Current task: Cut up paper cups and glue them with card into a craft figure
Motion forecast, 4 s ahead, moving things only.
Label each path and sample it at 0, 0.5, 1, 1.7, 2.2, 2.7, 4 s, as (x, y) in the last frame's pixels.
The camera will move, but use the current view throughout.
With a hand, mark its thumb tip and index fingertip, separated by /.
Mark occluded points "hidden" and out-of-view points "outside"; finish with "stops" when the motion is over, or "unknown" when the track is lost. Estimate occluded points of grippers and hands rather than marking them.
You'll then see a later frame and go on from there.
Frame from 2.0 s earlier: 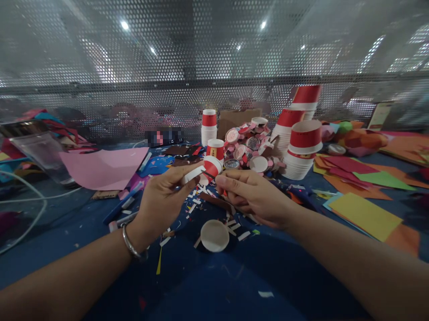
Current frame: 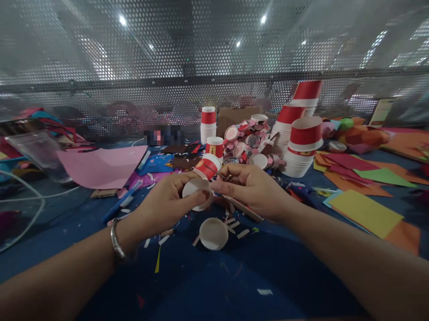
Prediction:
white paper cup base: (197, 193) (200, 200) (200, 209) (204, 207) (208, 208) (200, 189) (200, 192)
small metal snips: (213, 179) (215, 177) (216, 177) (220, 171) (220, 168) hidden (210, 176)
left hand: (212, 189)/(206, 199) (215, 194)/(212, 206) (219, 205)/(210, 212) (219, 201)/(212, 211) (221, 201)/(219, 209) (211, 180)/(212, 183) (211, 185)/(216, 183)
right hand: (208, 186)/(219, 190) (207, 191)/(219, 196) (209, 194)/(219, 200) (212, 191)/(221, 194) (212, 186)/(221, 191) (213, 179)/(224, 192) (211, 188)/(226, 199)

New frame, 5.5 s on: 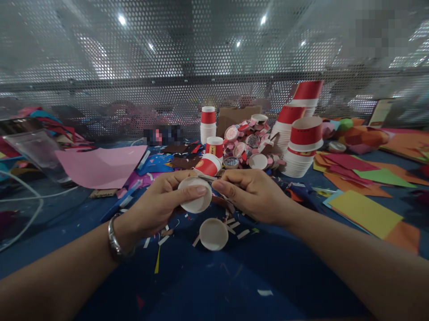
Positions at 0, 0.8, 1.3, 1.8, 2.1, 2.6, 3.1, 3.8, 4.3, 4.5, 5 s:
white paper cup base: (195, 194) (199, 204) (197, 211) (197, 189) (202, 188) (204, 191) (207, 193) (198, 178) (193, 176) stops
small metal snips: (210, 177) (214, 182) (209, 195) (225, 168) (221, 169) (218, 178) (219, 180) (216, 179) (208, 186) stops
left hand: (210, 188)/(211, 191) (218, 199)/(207, 208) (205, 206)/(204, 216) (207, 189)/(206, 188) (212, 192)/(210, 189) (214, 195)/(212, 192) (221, 207)/(217, 187) (212, 194)/(199, 170) (204, 191)/(193, 167) stops
right hand: (211, 186)/(231, 202) (209, 196)/(217, 196) (216, 209)/(216, 209) (223, 176)/(231, 184) (218, 178)/(224, 186) (212, 188)/(219, 190) (219, 189)/(222, 195) (210, 191)/(213, 190) (206, 194)/(213, 197) (207, 195)/(215, 199) (208, 194)/(220, 201)

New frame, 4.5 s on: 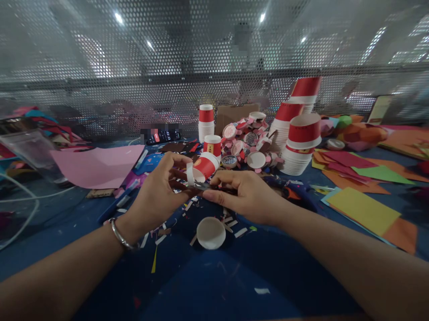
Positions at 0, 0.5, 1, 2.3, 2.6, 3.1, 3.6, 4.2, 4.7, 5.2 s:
white paper cup base: (190, 175) (191, 175) (192, 175) (193, 179) (191, 179) (192, 177) (199, 202) (197, 212) (196, 218) (199, 211)
small metal snips: (204, 185) (204, 187) (206, 187) (206, 187) (206, 187) (208, 181) (212, 182) (212, 184) (211, 192) (213, 182)
left hand: (201, 190)/(191, 167) (202, 189)/(192, 167) (201, 191)/(195, 167) (200, 190)/(202, 168) (195, 188)/(202, 170) (199, 181)/(200, 184) (208, 203)/(206, 208) (205, 214)/(209, 216) (205, 220)/(209, 223) (213, 206)/(210, 215)
right hand: (203, 194)/(212, 198) (204, 193)/(217, 200) (205, 194)/(222, 202) (204, 189)/(222, 201) (203, 190)/(218, 202) (205, 188)/(227, 196) (203, 197)/(216, 195) (203, 211)/(213, 205) (202, 215)/(211, 207) (204, 206)/(212, 200)

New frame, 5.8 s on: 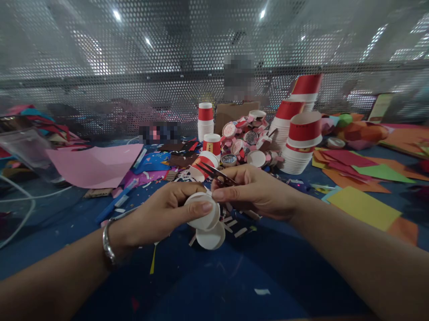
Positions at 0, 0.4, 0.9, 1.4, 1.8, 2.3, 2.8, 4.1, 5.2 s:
white paper cup base: (202, 210) (203, 203) (203, 198) (199, 191) (200, 193) (200, 194) (199, 193) (197, 197) (201, 190)
small metal snips: (216, 173) (215, 175) (213, 172) (206, 176) (206, 181) (206, 181) (207, 182) (206, 179) (209, 174)
left hand: (217, 203)/(207, 218) (212, 202)/(205, 212) (213, 197)/(209, 205) (209, 187)/(206, 197) (211, 191)/(210, 197) (210, 194)/(215, 195) (210, 194)/(211, 196) (212, 194)/(207, 202) (210, 191)/(208, 192)
right hand: (212, 205)/(217, 197) (208, 198)/(215, 194) (207, 192)/(216, 190) (208, 188)/(212, 190) (204, 194)/(216, 197) (204, 196)/(221, 199) (205, 193)/(222, 201) (205, 187)/(225, 202) (206, 180)/(218, 191)

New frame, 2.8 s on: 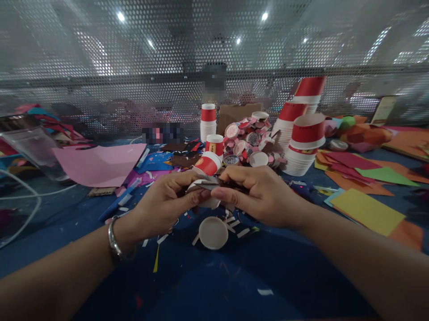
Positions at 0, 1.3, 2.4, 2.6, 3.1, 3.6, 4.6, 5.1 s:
white paper cup base: (204, 193) (201, 196) (204, 190) (204, 191) (207, 191) (212, 188) (198, 188) (199, 193)
small metal snips: (211, 181) (211, 178) (213, 173) (212, 174) (215, 174) (220, 170) (220, 182) (219, 211)
left hand: (214, 194)/(215, 196) (216, 193)/(211, 201) (214, 190)/(211, 192) (216, 192)/(213, 195) (207, 178)/(206, 184) (209, 179)/(211, 181) (197, 188)/(188, 188) (198, 195)/(190, 191)
right hand: (209, 192)/(226, 200) (209, 186)/(228, 202) (210, 179)/(222, 190) (210, 182)/(220, 192) (210, 186)/(218, 190) (213, 177)/(225, 186) (214, 188)/(225, 192) (219, 220)/(226, 218)

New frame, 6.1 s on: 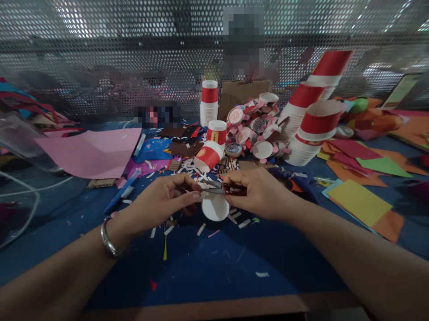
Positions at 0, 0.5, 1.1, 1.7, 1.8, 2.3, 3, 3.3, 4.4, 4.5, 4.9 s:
white paper cup base: hidden hidden (196, 192) (200, 196) (202, 197) (205, 194) (204, 192) (201, 191) (202, 187) stops
white paper cup base: (215, 206) (215, 205) (216, 189) (215, 191) (215, 192) (216, 193) (215, 193) (212, 192) (208, 182) stops
small metal snips: (221, 189) (219, 186) (226, 173) (224, 177) (224, 177) (221, 177) stops
left hand: (204, 194)/(200, 194) (217, 208)/(219, 206) (187, 186)/(182, 188) (192, 188)/(188, 192) (199, 189)/(193, 190) (213, 198)/(215, 182) (214, 195)/(210, 174) (215, 199)/(206, 179) (201, 187)/(201, 177) (200, 188)/(200, 176) (203, 189)/(199, 176)
right hand: (222, 198)/(223, 197) (222, 195)/(224, 195) (225, 182)/(235, 186) (224, 184)/(234, 187) (224, 184)/(234, 186) (225, 185)/(234, 187) (223, 186)/(233, 189) (221, 184)/(229, 187) (219, 187)/(220, 184) (218, 188)/(220, 184) (220, 189)/(219, 180)

